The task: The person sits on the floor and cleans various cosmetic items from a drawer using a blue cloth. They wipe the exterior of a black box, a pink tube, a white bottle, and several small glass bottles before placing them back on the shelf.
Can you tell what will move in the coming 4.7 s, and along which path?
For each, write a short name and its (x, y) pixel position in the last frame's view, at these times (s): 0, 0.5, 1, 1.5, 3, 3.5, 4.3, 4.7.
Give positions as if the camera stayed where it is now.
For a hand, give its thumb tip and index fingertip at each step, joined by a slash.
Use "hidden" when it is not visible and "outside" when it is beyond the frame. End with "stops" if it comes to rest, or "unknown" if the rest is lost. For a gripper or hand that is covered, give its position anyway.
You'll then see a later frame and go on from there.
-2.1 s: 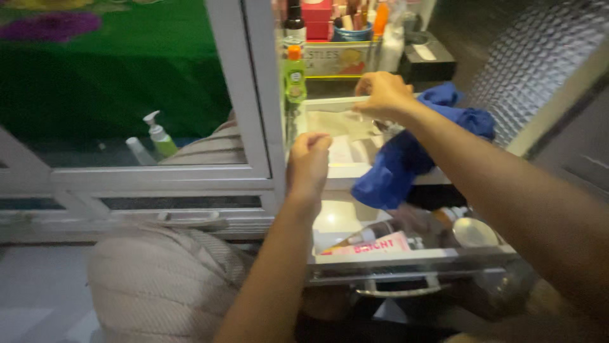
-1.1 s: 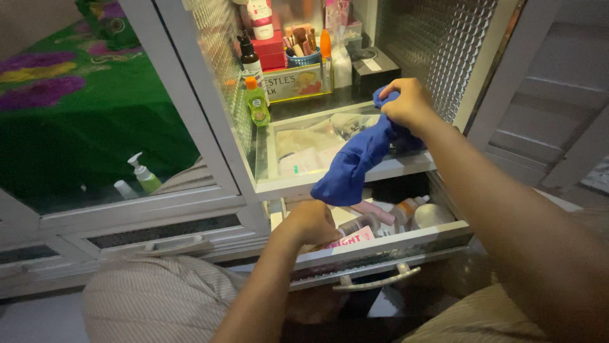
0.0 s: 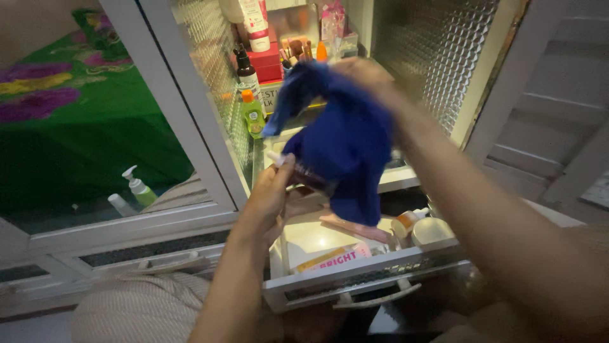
blue cloth: (341, 138) (321, 192) (320, 180) (324, 190) (313, 163) (319, 198) (329, 170) (317, 197)
small dropper bottle with white top: (300, 172) (288, 166) (295, 160) (292, 159) (276, 134) (295, 131) (314, 110) (316, 108)
left hand: (293, 159)/(303, 160) (303, 165)/(290, 157) (298, 151)/(300, 165) (305, 150)/(296, 167) (273, 137)/(274, 156) (281, 134)/(288, 150) (306, 144)/(305, 139) (286, 154)/(284, 142)
right hand: (323, 73)/(315, 80) (281, 139)/(278, 145) (300, 128)/(291, 130) (301, 119)/(297, 128) (315, 92)/(295, 107) (295, 113)/(291, 118) (302, 94)/(307, 95) (297, 130)/(300, 124)

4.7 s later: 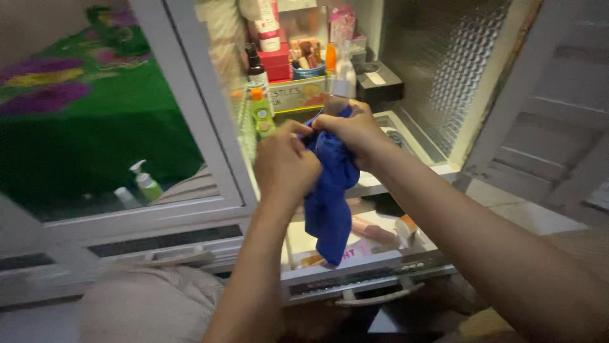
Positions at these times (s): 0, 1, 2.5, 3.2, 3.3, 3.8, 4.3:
blue cloth: (330, 191) (337, 182) (424, 131) (424, 131) (424, 131) (424, 131) (407, 175)
small dropper bottle with white top: (337, 98) (297, 97) (299, 111) (279, 99) (279, 104) stops
left hand: (302, 146)/(300, 133) (329, 92)/(306, 95) (305, 151)/(294, 136) (305, 155)/(295, 143) (305, 156)/(295, 143) (348, 204)/(351, 207) (384, 253)/(370, 251)
right hand: (314, 122)/(317, 116) (310, 121)/(326, 131) (307, 126)/(310, 118) (292, 123)/(296, 111) (300, 125)/(300, 109) (371, 122)/(378, 109) (382, 150)/(386, 130)

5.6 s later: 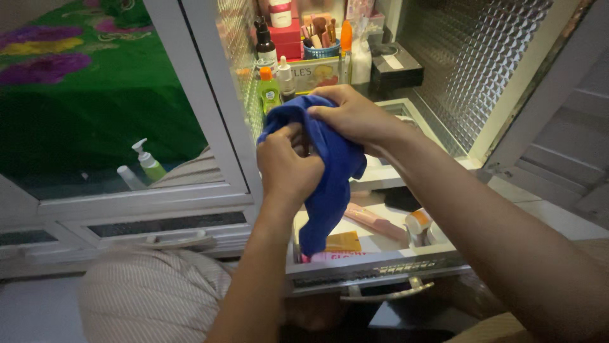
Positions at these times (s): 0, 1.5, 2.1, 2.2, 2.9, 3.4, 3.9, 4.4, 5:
blue cloth: (328, 167) (336, 151) (343, 163) (357, 145) (356, 152) (382, 107) (376, 143) (385, 110) (380, 119)
clear glass perfume bottle: (301, 141) (309, 125) (312, 127) (320, 134) (328, 129) (316, 110) (329, 116) (337, 93) (342, 79)
black perfume cap: hidden hidden hidden hidden hidden (335, 69) (352, 59) (372, 48) (370, 20)
left hand: (322, 143)/(316, 131) (304, 108)/(313, 120) (314, 117)/(311, 120) (314, 126)/(312, 127) (324, 132)/(313, 136) (304, 114)/(313, 118) (339, 125)/(313, 120) (333, 104)/(311, 101) (342, 89)/(313, 97)
right hand: (305, 112)/(296, 110) (329, 97)/(322, 109) (343, 100)/(339, 114) (352, 83)/(349, 100) (333, 83)/(331, 85) (381, 32)/(359, 57) (358, 77)/(352, 82) (403, 28)/(384, 38) (367, 37)/(358, 42)

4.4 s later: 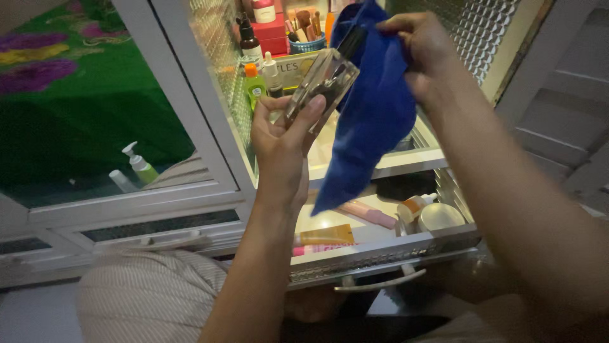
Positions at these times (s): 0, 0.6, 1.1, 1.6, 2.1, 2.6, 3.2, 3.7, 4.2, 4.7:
blue cloth: (371, 105) (365, 115) (368, 117) (367, 114) (371, 138) (356, 143) (378, 173) stops
clear glass perfume bottle: (320, 91) (324, 75) (315, 71) (313, 81) (328, 95) (323, 118) (305, 98) (332, 113) (346, 99) (336, 97)
black perfume cap: (352, 42) (348, 13) (336, 17) (335, 38) (333, 55) (332, 70) (297, 50) (286, 79) (268, 77) (262, 101)
left hand: (316, 102)/(294, 100) (324, 86)/(296, 95) (324, 80)/(290, 93) (325, 93)/(285, 96) (341, 107)/(307, 98) (333, 119)/(328, 119) (315, 101)/(311, 103) (284, 83)/(292, 72) (266, 76)/(274, 75) (294, 84)/(279, 91)
right hand: (385, 21)/(367, 31) (347, 31)/(339, 37) (354, 37)/(338, 41) (350, 34)/(346, 28) (365, 26)/(355, 37) (366, 40)/(352, 52) (306, 85)/(303, 103) (315, 83)/(313, 112) (336, 76)/(327, 104) (318, 93)/(302, 67)

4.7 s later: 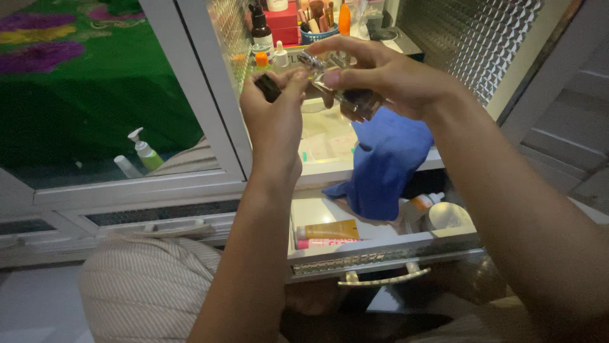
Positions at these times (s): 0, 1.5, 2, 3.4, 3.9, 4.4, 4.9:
clear glass perfume bottle: (344, 86) (337, 99) (350, 77) (335, 84) (346, 84) (359, 91) (344, 83)
black perfume cap: (267, 88) (269, 58) (272, 69) hidden (285, 51) (295, 38) (288, 39)
left hand: (301, 70)/(285, 77) (304, 56)/(275, 52) (307, 67)/(280, 72) (308, 65)/(283, 63) (308, 63)/(294, 60) (336, 43)/(336, 43) (302, 16)/(305, 34)
right hand: (326, 80)/(309, 54) (317, 118)/(299, 68) (328, 92)/(314, 40) (321, 91)/(314, 49) (324, 76)/(332, 35) (358, 64)/(330, 39) (316, 82)/(319, 35)

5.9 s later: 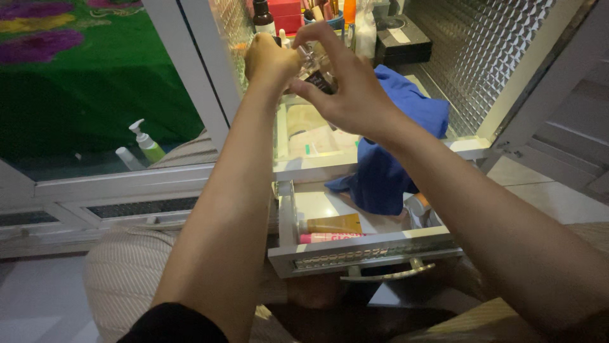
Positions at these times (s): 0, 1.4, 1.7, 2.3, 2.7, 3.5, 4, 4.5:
clear glass perfume bottle: (319, 74) (336, 88) (335, 90) (332, 103) (321, 91) (307, 73) (287, 65) (284, 63)
black perfume cap: (276, 41) (322, 57) (322, 64) (318, 61) (316, 59) (305, 43) (280, 37) (274, 36)
left hand: (296, 53)/(279, 50) (300, 60)/(311, 55) (282, 65)/(292, 77) (333, 62)/(330, 61) (304, 88)/(296, 115) (301, 109)/(288, 97) (295, 106)/(268, 86) (299, 109)/(267, 88)
right hand: (290, 85)/(298, 39) (307, 88)/(315, 42) (312, 95)/(322, 45) (308, 106)/(322, 66) (314, 92)/(314, 67) (312, 68)/(309, 44) (291, 61)/(289, 41) (287, 63)/(283, 44)

